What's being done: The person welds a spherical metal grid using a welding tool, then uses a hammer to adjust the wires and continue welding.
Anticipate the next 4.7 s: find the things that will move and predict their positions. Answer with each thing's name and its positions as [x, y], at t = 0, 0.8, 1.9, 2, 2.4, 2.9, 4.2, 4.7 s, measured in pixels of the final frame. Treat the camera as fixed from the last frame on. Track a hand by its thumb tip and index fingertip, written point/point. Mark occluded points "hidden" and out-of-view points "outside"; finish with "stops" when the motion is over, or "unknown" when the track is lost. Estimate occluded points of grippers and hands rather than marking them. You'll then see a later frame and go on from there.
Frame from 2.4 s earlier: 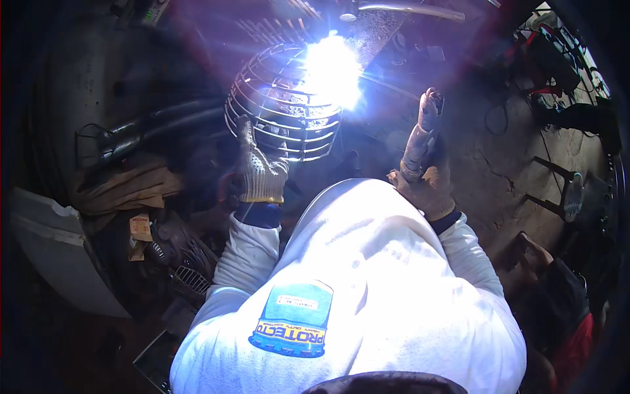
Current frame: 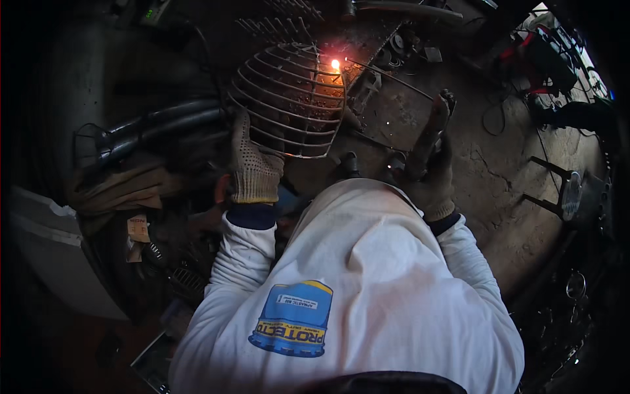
spherical metal wire cage: [288, 100] [289, 105] [286, 104] [286, 104] [249, 81] [243, 73] [246, 69] [246, 68]
welding electrode holder with rod: [430, 134] [424, 138] [436, 138] [438, 139] [448, 143] [436, 140] [422, 133] [424, 126]
right hand: [398, 165]/[437, 123] [397, 176]/[435, 131] [399, 175]/[443, 131] [401, 177]/[446, 133] [409, 177]/[455, 136] [400, 175]/[444, 131] [391, 164]/[432, 118] [391, 169]/[427, 124]

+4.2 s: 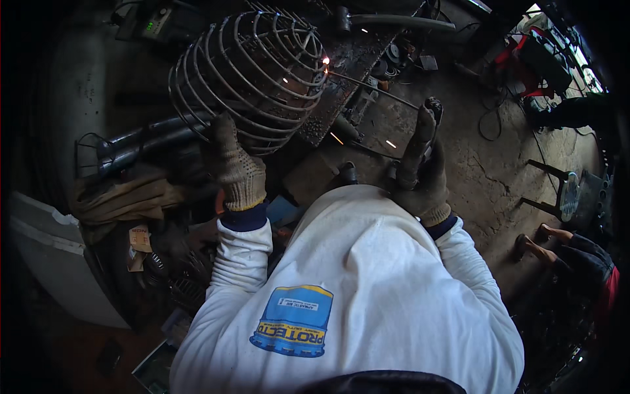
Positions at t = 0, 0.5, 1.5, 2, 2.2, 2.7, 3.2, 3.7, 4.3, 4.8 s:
left hand: [239, 138]/[213, 113] [240, 132]/[223, 108] [243, 132]/[221, 110] [240, 132]/[220, 112] [225, 117]/[222, 113] [235, 122]/[219, 111] [249, 129]/[220, 106] [240, 140]/[225, 109] [238, 132]/[216, 110] [247, 128]/[219, 107]
right hand: [389, 174]/[428, 128] [390, 179]/[424, 134] [394, 180]/[434, 134] [393, 177]/[427, 128] [390, 180]/[421, 134] [396, 177]/[420, 133] [388, 169]/[427, 123] [389, 169]/[424, 128] [390, 174]/[421, 126] [395, 160]/[428, 134]

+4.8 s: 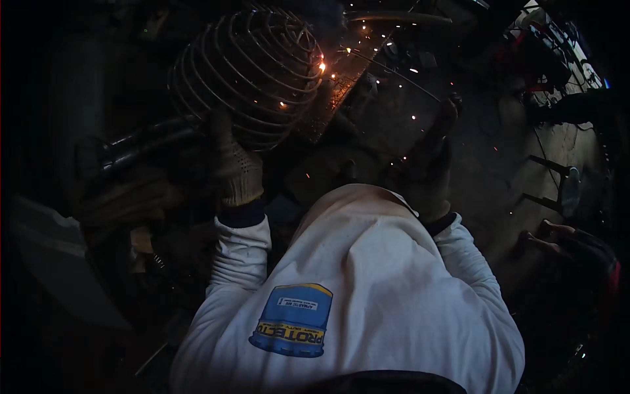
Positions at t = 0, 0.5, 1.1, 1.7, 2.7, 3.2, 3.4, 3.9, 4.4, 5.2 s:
spherical metal wire cage: [245, 81] [246, 81] [245, 80] [247, 82] [247, 81] [249, 81] [246, 82] [249, 80] [282, 109] [281, 111]
welding electrode holder with rod: [433, 138] [415, 137] [413, 134] [433, 140] [412, 136] [410, 136] [409, 136] [427, 137] [420, 140] [407, 141]
left hand: [247, 126]/[219, 105] [240, 136]/[220, 108] [239, 127]/[220, 112] [249, 123]/[225, 101] [237, 140]/[226, 109] [236, 135]/[225, 109] [234, 129]/[224, 114] [240, 123]/[212, 102] [230, 117]/[245, 114] [233, 121]/[248, 122]
right hand: [397, 156]/[430, 130] [383, 172]/[422, 123] [386, 170]/[418, 121] [393, 160]/[436, 118] [381, 177]/[430, 124] [387, 162]/[416, 115] [402, 160]/[418, 122] [388, 169]/[436, 128] [389, 178]/[433, 129] [381, 184]/[419, 130]

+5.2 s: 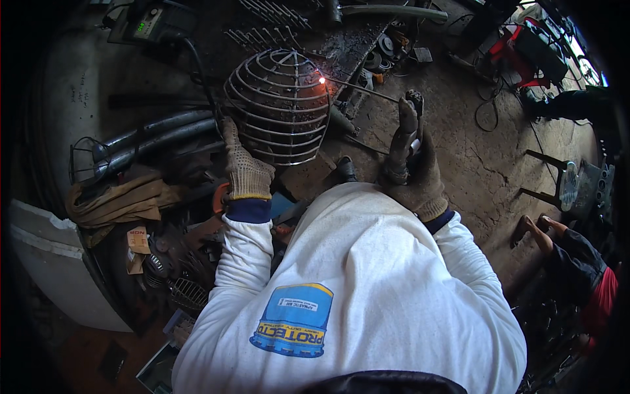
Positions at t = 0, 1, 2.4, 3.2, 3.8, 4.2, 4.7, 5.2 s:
left hand: [228, 118]/[244, 119] [227, 118]/[243, 111] [227, 119]/[239, 118] [226, 115]/[243, 109] [229, 112]/[243, 104] [232, 109]/[243, 102] [230, 109]/[242, 104] [228, 111]/[237, 107]
right hand: [379, 178]/[416, 123] [394, 160]/[409, 120] [378, 174]/[416, 119] [385, 165]/[407, 126] [385, 164]/[413, 125] [380, 176]/[417, 124] [382, 178]/[414, 124] [386, 157]/[409, 111]

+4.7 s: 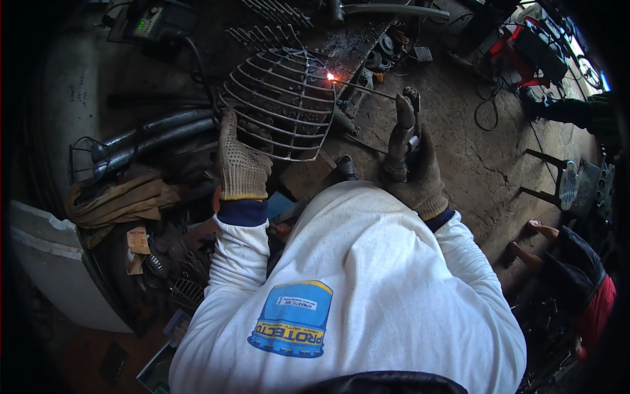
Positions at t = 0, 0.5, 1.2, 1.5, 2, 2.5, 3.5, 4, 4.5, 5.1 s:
spherical metal wire cage: [278, 104] [273, 104] [276, 103] [275, 105] [275, 105] [273, 98] [245, 74] stops
welding electrode holder with rod: [403, 132] [399, 132] [408, 133] [402, 134] [405, 134] [425, 138] [417, 135] [408, 131] stops
left hand: [230, 107]/[241, 102] [228, 110]/[236, 106] [227, 106]/[241, 97] [229, 107]/[241, 100] [223, 107]/[239, 100] [206, 116]/[226, 109] [189, 112]/[203, 94] [191, 112]/[203, 96] [193, 113]/[205, 95] [197, 110]/[204, 96]
right hand: [382, 177]/[414, 123] [386, 155]/[410, 109] [392, 155]/[410, 115] [377, 169]/[409, 124] [379, 166]/[408, 124] [393, 171]/[432, 130] [386, 177]/[429, 121] [379, 181]/[421, 120] [377, 181]/[419, 119] [380, 176]/[426, 117]

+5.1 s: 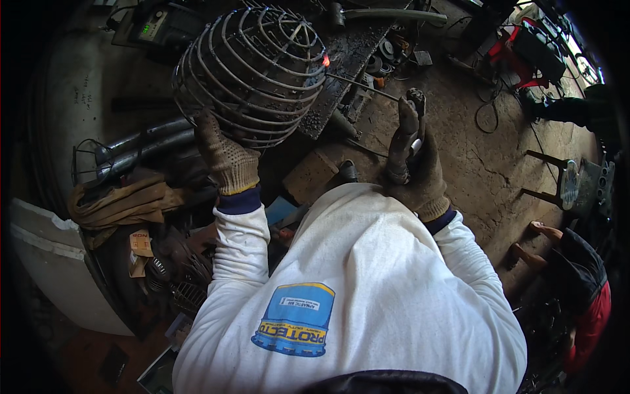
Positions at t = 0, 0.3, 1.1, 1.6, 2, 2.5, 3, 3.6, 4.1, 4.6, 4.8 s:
spherical metal wire cage: [250, 77] [250, 77] [245, 78] [247, 78] [247, 79] [247, 78] [251, 78] [250, 78] [249, 79] [270, 98] [273, 103]
welding electrode holder with rod: [405, 134] [404, 134] [402, 134] [413, 136] [407, 134] [406, 132] [406, 132] [417, 133] [408, 133] [423, 131] [417, 128]
left hand: [201, 113]/[208, 100] [208, 116]/[207, 98] [189, 120]/[207, 102] [207, 120]/[203, 98] [197, 116]/[205, 96] [198, 118]/[210, 99] [202, 116]/[217, 94] [200, 110]/[213, 86] [198, 115]/[206, 99] [211, 119]/[227, 112] [218, 123]/[232, 119]
right hand: [381, 177]/[424, 118] [384, 172]/[425, 121] [405, 167]/[402, 120] [388, 174]/[426, 123] [379, 177]/[425, 118] [391, 171]/[415, 116] [399, 157]/[414, 114] [387, 166]/[418, 124] [384, 177]/[421, 122] [387, 172]/[433, 121] [388, 169]/[431, 116]

